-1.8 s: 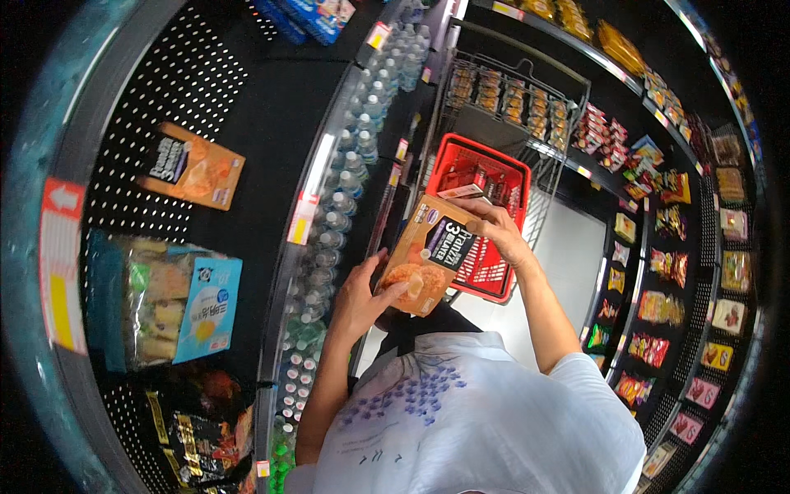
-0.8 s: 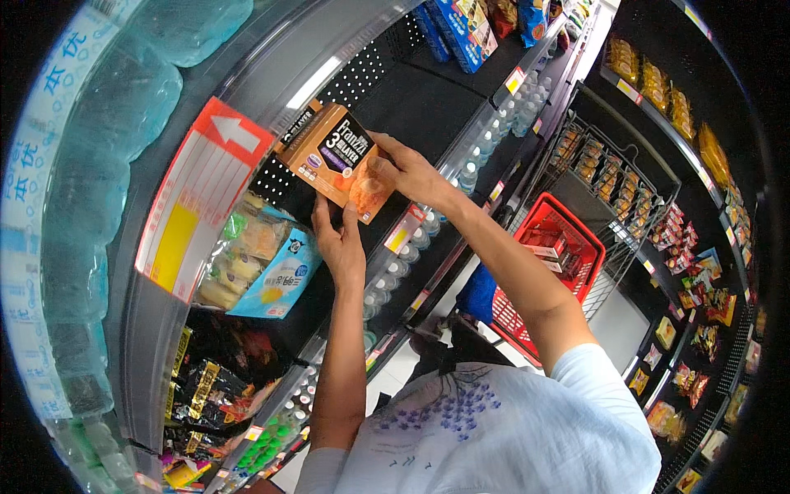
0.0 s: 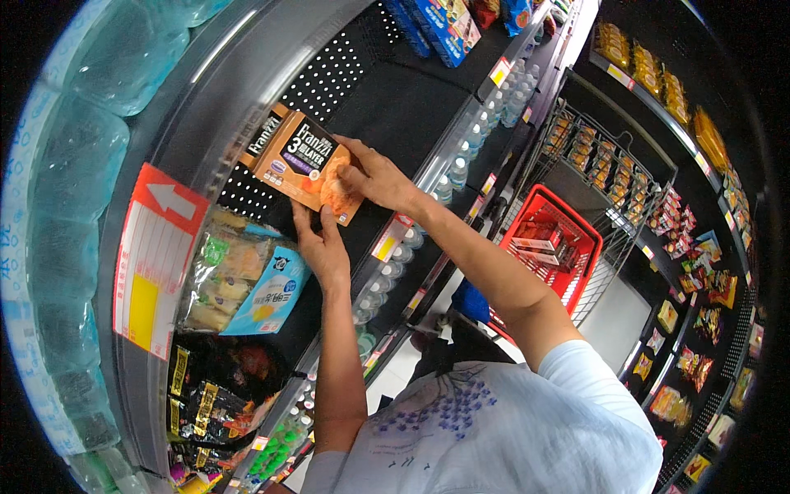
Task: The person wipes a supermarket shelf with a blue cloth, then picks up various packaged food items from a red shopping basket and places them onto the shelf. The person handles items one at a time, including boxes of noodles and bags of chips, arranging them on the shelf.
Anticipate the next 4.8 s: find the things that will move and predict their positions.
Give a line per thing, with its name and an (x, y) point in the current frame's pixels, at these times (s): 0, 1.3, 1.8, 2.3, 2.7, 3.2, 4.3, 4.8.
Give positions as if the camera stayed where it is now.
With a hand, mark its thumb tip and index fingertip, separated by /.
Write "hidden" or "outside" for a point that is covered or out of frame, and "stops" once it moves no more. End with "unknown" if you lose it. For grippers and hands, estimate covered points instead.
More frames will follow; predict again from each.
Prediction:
orange Franzzi cookie box: (311, 168) (314, 172) (314, 172) (314, 171) (332, 149) (378, 73) (377, 73) (385, 74)
orange Franzzi cookie box: (264, 138) (264, 138) (264, 138) (264, 138) (291, 107) (338, 34) (342, 42) (342, 41)
left hand: (326, 208)/(294, 195) (381, 274)/(357, 245) (358, 246)/(309, 229) (325, 197)/(288, 190) (337, 174)/(302, 168) (378, 99)/(336, 93) (383, 99)/(342, 98) (386, 102)/(345, 106)
right hand: (342, 169)/(339, 140) (491, 328)/(501, 311) (477, 267)/(480, 247) (321, 160)/(325, 129) (334, 140)/(333, 115) (379, 62)/(371, 53) (384, 70)/(377, 62) (387, 69)/(385, 60)

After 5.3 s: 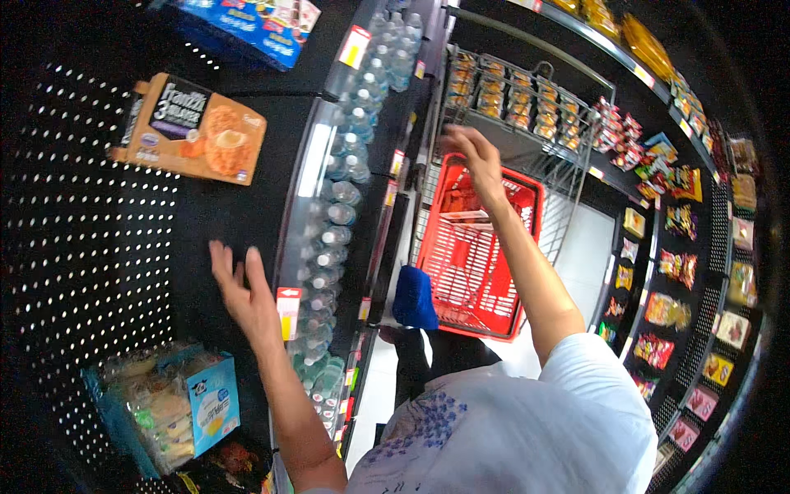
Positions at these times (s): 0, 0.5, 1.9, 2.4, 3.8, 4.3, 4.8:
red VINA biscuit box: (467, 210) (465, 209) (463, 262) (392, 346) (145, 275) (154, 285) (154, 285)
dark brown VINA box with green label: (505, 220) (505, 220) (505, 220) (505, 220) (505, 220) (505, 220) (470, 207)
left hand: (249, 251)/(212, 241) (283, 290)/(243, 267) (315, 292)/(270, 263) (382, 355)/(363, 318) (197, 289)/(166, 292) (269, 319)/(225, 308) (289, 339)/(235, 311)
right hand: (455, 137)/(445, 131) (475, 210)/(485, 204) (510, 252)/(507, 227) (423, 312)/(413, 256) (178, 263)/(160, 233) (360, 254)/(348, 237) (459, 215)/(485, 204)

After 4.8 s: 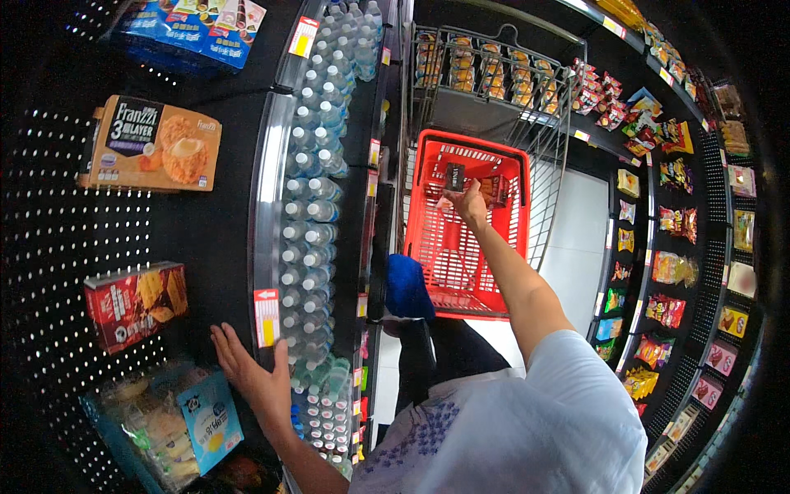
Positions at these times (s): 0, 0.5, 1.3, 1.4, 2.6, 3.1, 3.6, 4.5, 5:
dark brown VINA box with green label: (453, 185) (459, 195) (328, 373) (313, 378) (158, 309) (146, 306) (139, 304) stops
left hand: (280, 345)/(222, 324) (281, 349)/(222, 328) (355, 371)/(313, 338) (344, 371)/(303, 342) (211, 311)/(170, 315) (196, 309)/(162, 314) (197, 308)/(165, 312) (280, 344)/(228, 322) (284, 354)/(227, 327)
right hand: (444, 195)/(469, 180) (469, 199)/(484, 183) (367, 347)/(324, 279) (352, 354)/(305, 285) (202, 295)/(157, 260) (196, 289)/(154, 259) (194, 291)/(154, 260) (470, 210)/(473, 193) (479, 205)/(493, 197)

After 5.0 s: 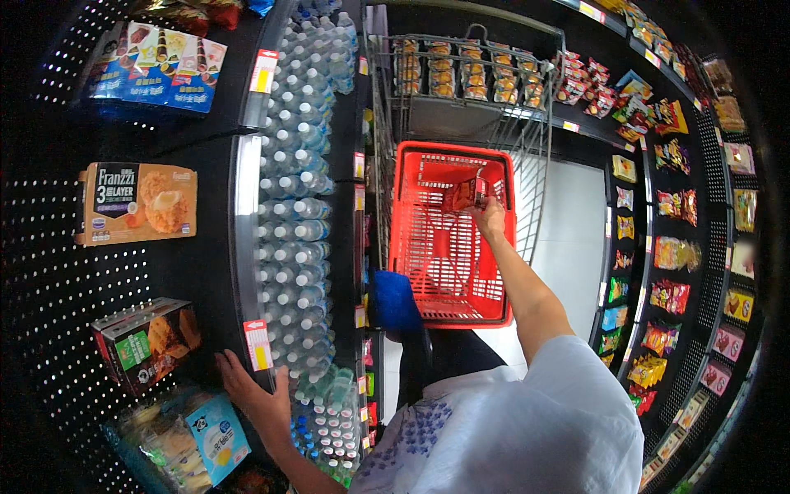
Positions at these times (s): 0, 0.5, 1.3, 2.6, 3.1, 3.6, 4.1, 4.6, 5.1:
red VINA biscuit box: (465, 195) (460, 188) (430, 267) (171, 341) (168, 343) (167, 344) (165, 342) (170, 350) (170, 350)
left hand: (280, 372)/(225, 351) (288, 375)/(227, 353) (286, 360)/(239, 347) (214, 354)/(179, 362) (212, 353)/(177, 357) (211, 351)/(174, 357) (211, 349)/(175, 359) (261, 377)/(223, 377) (291, 371)/(239, 369)
right hand: (469, 210)/(483, 200) (458, 195)/(477, 193) (471, 254)/(477, 232) (215, 324)/(180, 296) (214, 324)/(177, 293) (214, 315)/(174, 290) (213, 309)/(179, 292) (346, 277)/(343, 253) (424, 308)/(426, 297)

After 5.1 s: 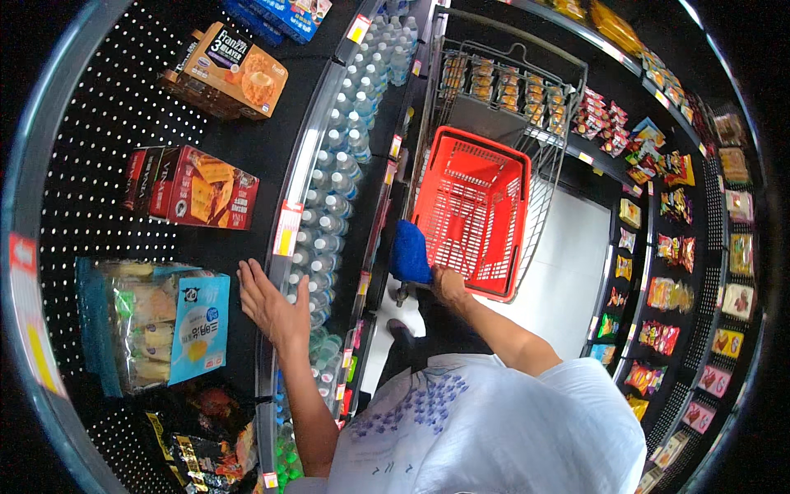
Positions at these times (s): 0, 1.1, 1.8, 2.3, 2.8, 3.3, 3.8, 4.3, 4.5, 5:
metal shopping cart: (488, 170) (494, 208) (529, 262) (542, 286) (550, 296) (553, 291) (538, 293) (528, 306) (523, 310) (508, 310)
red plastic shopping basket: (469, 212) (500, 252) (546, 309) (563, 328) (578, 333) (588, 315) (587, 287) (569, 268) (559, 263) (526, 252)
blue cloth: (411, 254) (461, 306) (526, 373) (550, 378) (565, 380) (585, 359) (601, 307) (598, 271) (593, 258) (565, 229)
left hand: (301, 280)/(251, 261) (293, 266)/(249, 248) (424, 330)/(418, 304) (443, 317)/(451, 289) (432, 320)/(429, 314) (438, 341)/(434, 334) (461, 358)/(457, 357) (487, 377)/(481, 377) (495, 381)/(488, 380) (500, 380)/(496, 381)
right hand: (431, 280)/(433, 271) (490, 307)/(487, 306) (553, 354)/(560, 340) (536, 365)/(552, 362) (558, 373)/(569, 369) (576, 351)/(587, 343) (593, 292)/(600, 279) (588, 255)/(591, 239) (581, 243)/(581, 225) (548, 214)/(540, 196)

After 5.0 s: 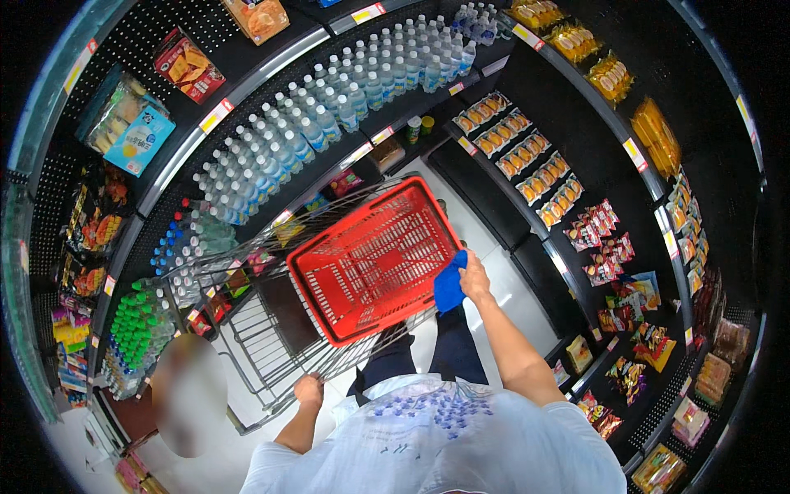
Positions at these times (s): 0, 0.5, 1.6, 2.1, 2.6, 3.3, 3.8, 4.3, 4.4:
metal shopping cart: (321, 294) (319, 282) (307, 291) (308, 288) (310, 280) (310, 284) (309, 288) (303, 294) (302, 300)
red plastic shopping basket: (374, 261) (359, 249) (341, 245) (340, 243) (338, 247) (337, 253) (340, 258) (342, 260) (342, 265)
blue cloth: (449, 283) (428, 263) (415, 242) (413, 242) (411, 258) (406, 270) (405, 272) (413, 279) (415, 285)
left hand: (320, 381)/(317, 379) (340, 371)/(315, 383) (349, 350)/(356, 344) (385, 284)/(392, 294) (403, 211)/(390, 228) (400, 222)/(388, 234) (400, 223)/(394, 236) (409, 228)/(399, 240) (412, 233)/(402, 245)
right hand: (460, 271)/(465, 249) (437, 249)/(437, 224) (418, 229)/(416, 206) (419, 237)/(415, 209) (486, 178)/(484, 175) (502, 163)/(499, 163) (501, 153)/(503, 156) (493, 154)/(494, 155) (491, 157)/(490, 157)

